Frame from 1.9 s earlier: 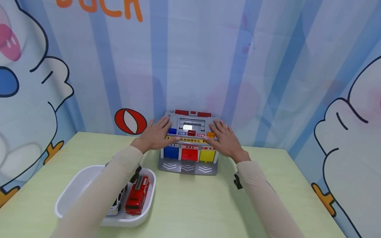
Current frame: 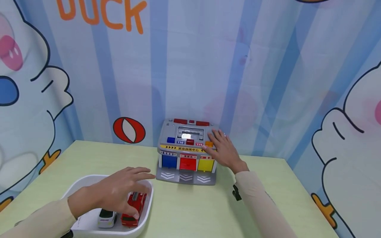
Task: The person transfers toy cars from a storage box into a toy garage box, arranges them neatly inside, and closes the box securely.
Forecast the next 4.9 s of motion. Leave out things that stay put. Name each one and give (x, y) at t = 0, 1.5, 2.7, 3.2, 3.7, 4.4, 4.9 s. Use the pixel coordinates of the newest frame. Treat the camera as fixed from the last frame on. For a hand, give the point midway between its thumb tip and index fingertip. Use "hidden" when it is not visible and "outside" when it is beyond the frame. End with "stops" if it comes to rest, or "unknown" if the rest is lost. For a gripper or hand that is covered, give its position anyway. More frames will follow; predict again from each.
red toy fire truck: (134, 207) (134, 207) (135, 209) (135, 210) (134, 209) (134, 196) (146, 189)
left hand: (151, 199) (144, 213) (144, 213) (143, 216) (143, 217) (141, 202) (151, 197)

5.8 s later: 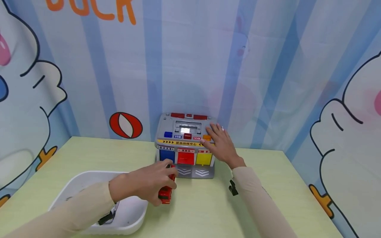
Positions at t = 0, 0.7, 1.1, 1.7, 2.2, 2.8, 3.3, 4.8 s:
red toy fire truck: (167, 185) (179, 191) (181, 191) (183, 187) (184, 183) (185, 181) (186, 179) hidden
left hand: (171, 192) (181, 196) (183, 196) (184, 192) (185, 188) (187, 185) (188, 182) (187, 177)

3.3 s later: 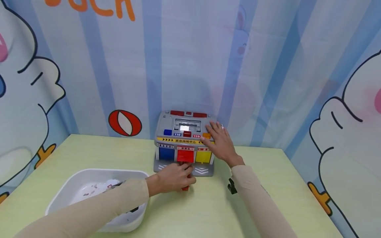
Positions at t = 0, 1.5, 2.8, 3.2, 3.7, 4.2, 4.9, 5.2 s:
red toy fire truck: (186, 177) hidden (185, 166) (186, 167) (186, 167) (186, 165) hidden hidden
left hand: (187, 179) (187, 175) (183, 177) (180, 177) (179, 177) (182, 175) unknown

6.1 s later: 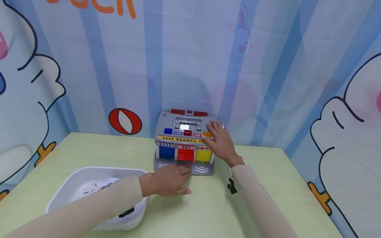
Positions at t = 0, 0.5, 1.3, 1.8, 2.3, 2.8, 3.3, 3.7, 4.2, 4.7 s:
left hand: (191, 178) (194, 178) (187, 177) (186, 176) (186, 175) (186, 173) stops

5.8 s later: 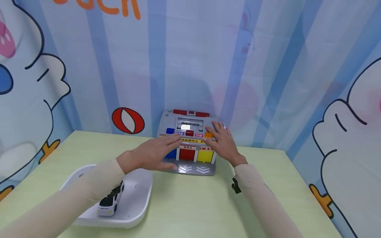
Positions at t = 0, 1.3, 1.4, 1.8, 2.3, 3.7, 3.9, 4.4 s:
left hand: (180, 153) (175, 130) unknown

